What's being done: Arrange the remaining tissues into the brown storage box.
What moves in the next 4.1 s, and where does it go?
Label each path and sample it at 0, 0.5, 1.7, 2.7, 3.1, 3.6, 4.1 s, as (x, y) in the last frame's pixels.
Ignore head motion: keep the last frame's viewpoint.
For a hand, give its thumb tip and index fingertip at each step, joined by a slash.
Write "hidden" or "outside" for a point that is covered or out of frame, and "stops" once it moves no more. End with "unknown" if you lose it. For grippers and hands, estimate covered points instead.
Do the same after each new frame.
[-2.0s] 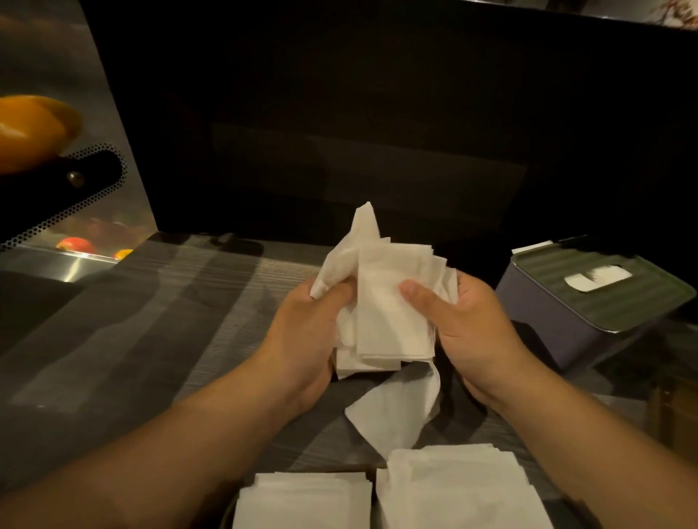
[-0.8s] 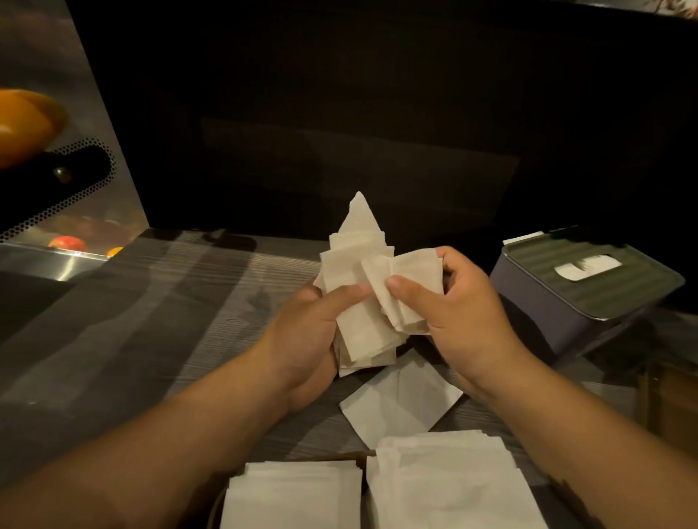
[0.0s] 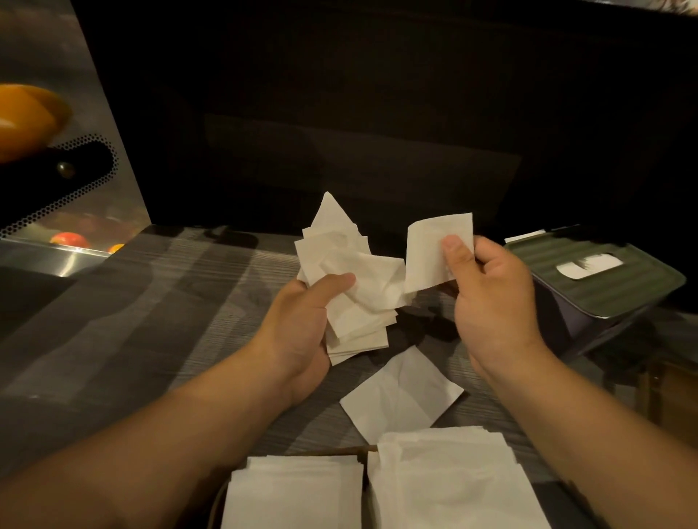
bunch of white folded tissues: (351, 288) (364, 291) (375, 301) (367, 290) (369, 298) (389, 310) (392, 312)
left hand: (356, 274)/(359, 259) (347, 263)/(370, 266) (343, 257)/(373, 262) (363, 294)/(367, 269) (375, 306)/(375, 275) (383, 314)/(390, 278) (382, 310)/(392, 281)
right hand: (454, 233)/(441, 238) (427, 252)/(420, 248) (417, 252)/(390, 265) (451, 232)/(444, 215) (479, 252)/(451, 230) (405, 295)/(409, 274) (400, 299)/(404, 240)

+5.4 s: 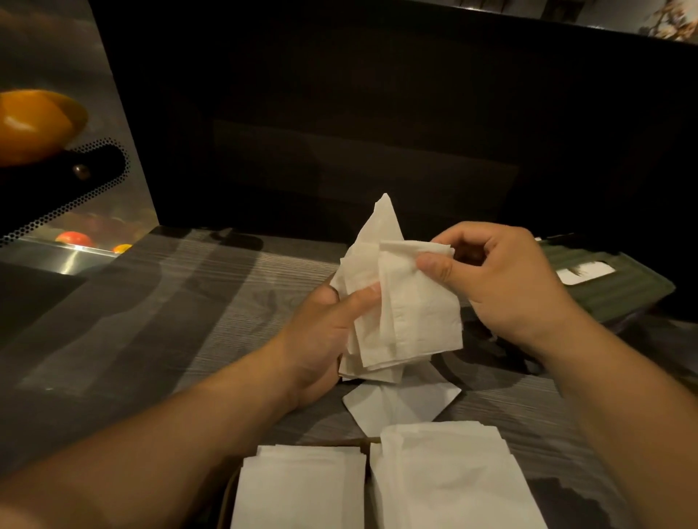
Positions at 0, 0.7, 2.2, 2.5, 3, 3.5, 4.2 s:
bunch of white folded tissues: (395, 303) (390, 314) (399, 339) (394, 334) (403, 335) (397, 328) (396, 333)
left hand: (382, 287)/(392, 270) (400, 315)/(393, 269) (397, 334)/(407, 299) (389, 320)/(403, 295) (384, 303)/(409, 298) (386, 313)/(400, 293) (395, 305)/(402, 288)
right hand: (420, 255)/(421, 253) (398, 264)/(404, 261) (469, 227)/(461, 216) (537, 192)/(508, 147) (423, 274)/(420, 237) (408, 328)/(399, 269) (564, 152)/(517, 149)

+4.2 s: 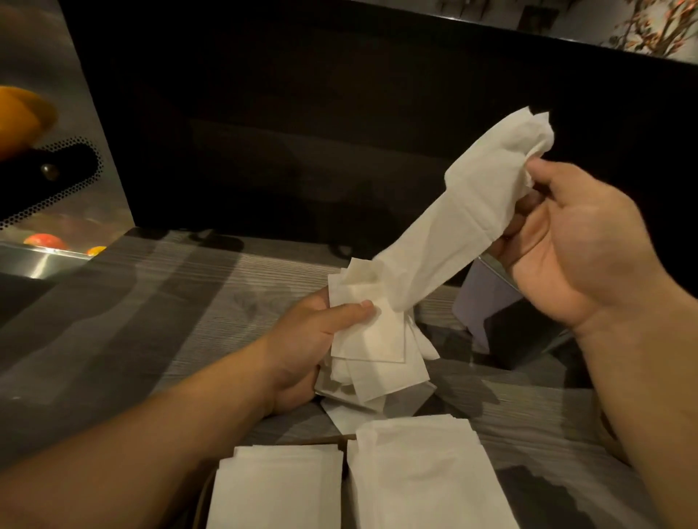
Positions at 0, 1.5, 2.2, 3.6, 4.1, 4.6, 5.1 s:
bunch of white folded tissues: (375, 332) (373, 330) (375, 335) (354, 306) (358, 312) (364, 322) (365, 322)
left hand: (374, 304)/(381, 288) (365, 294)/(384, 283) (381, 291)/(394, 289) (357, 268)/(366, 265) (352, 284)/(385, 281) (364, 291)/(403, 290) (356, 276)/(402, 300)
right hand: (531, 155)/(489, 152) (391, 301)/(400, 306) (379, 302)/(392, 273) (388, 317)/(369, 273) (378, 323)/(405, 283) (386, 325)/(394, 316) (518, 254)/(486, 237)

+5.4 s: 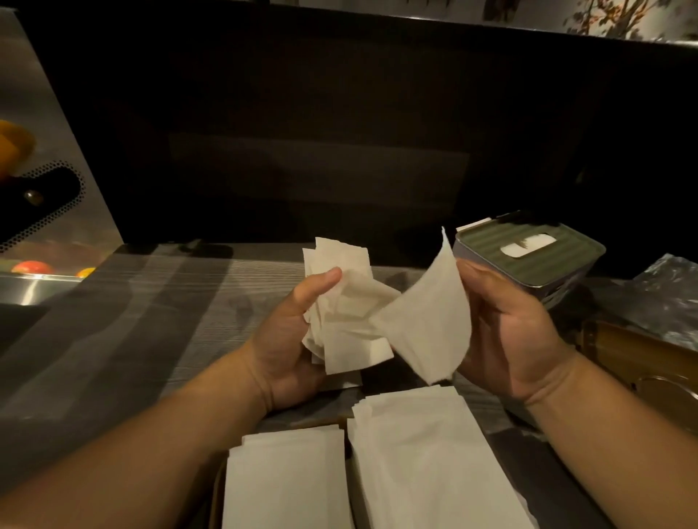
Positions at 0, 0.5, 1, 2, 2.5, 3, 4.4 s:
bunch of white folded tissues: (347, 308) (350, 312) (350, 310) (271, 267) (311, 283) (350, 317) (364, 309)
single white folded tissue: (344, 381) (344, 381) (344, 381) (323, 354) (360, 315) hidden hidden
left hand: (346, 270)/(380, 283) (343, 290)/(387, 283) (351, 299)/(389, 283) (274, 257)/(300, 243) (318, 271)/(345, 263) (354, 342)/(381, 307) (384, 347)/(359, 263)
right hand: (464, 257)/(424, 254) (381, 318)/(369, 297) (421, 277)/(405, 271) (326, 372)/(313, 339) (365, 265)/(360, 283) (354, 312)/(346, 238) (373, 349)/(358, 291)

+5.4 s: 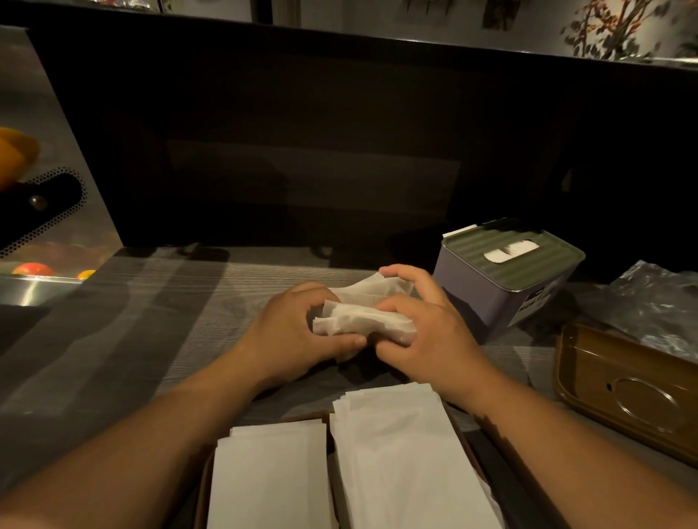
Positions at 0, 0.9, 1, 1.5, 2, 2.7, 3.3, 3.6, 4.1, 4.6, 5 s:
bunch of white folded tissues: (364, 312) (357, 312) (355, 311) (360, 314) (372, 268) (307, 309) (321, 312) (311, 306) (315, 303) (321, 314) (325, 317)
left hand: (365, 337)/(350, 313) (355, 330)/(342, 258) (362, 332)/(344, 260) (362, 339)/(351, 279) (358, 295)/(358, 331) (304, 271)/(335, 273) (288, 243)/(352, 277) (287, 252)/(346, 269) (274, 245)/(339, 261) (310, 265)/(360, 277) (314, 262)/(368, 278)
right hand: (368, 339)/(366, 318) (369, 325)/(380, 258) (364, 328)/(374, 260) (372, 339)/(372, 276) (382, 295)/(413, 248) (359, 324)/(355, 308) (376, 204)/(380, 195) (332, 350)/(318, 317) (376, 235)/(353, 240) (337, 269)/(340, 253) (356, 246)/(350, 238)

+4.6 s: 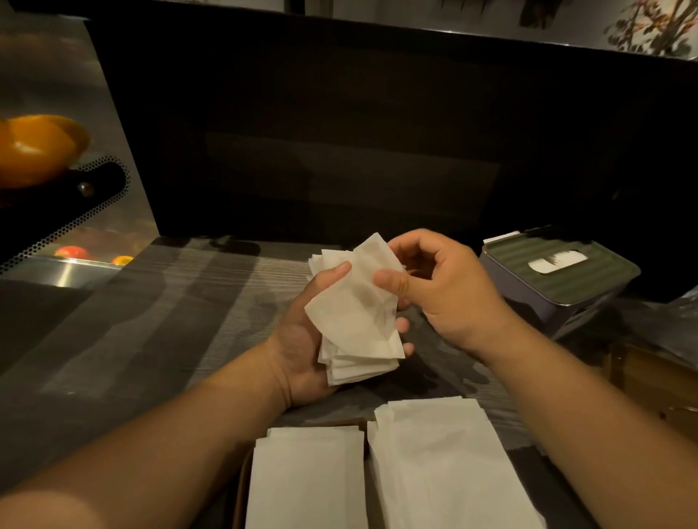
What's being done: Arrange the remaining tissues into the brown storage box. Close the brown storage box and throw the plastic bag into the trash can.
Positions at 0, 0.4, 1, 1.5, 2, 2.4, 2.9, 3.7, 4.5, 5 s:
bunch of white folded tissues: (358, 316) (362, 319) (351, 313) (365, 323) (384, 318) (400, 315) (394, 313) (364, 348) outside outside
left hand: (349, 265)/(400, 280) (353, 262)/(407, 281) (345, 260)/(386, 274) (366, 269)/(404, 281) (399, 349)/(418, 308) (405, 339)/(394, 280) (390, 332)/(391, 282) (347, 273)/(368, 315) outside (424, 436)/(446, 385)
right hand: (376, 271)/(379, 255) (397, 248)/(392, 239) (447, 230)/(428, 221) (375, 280)/(372, 276) (396, 309)/(384, 245) (412, 333)/(416, 272) (405, 331)/(408, 272) (412, 317)/(366, 244) outside/(287, 520) (427, 452)/(389, 406)

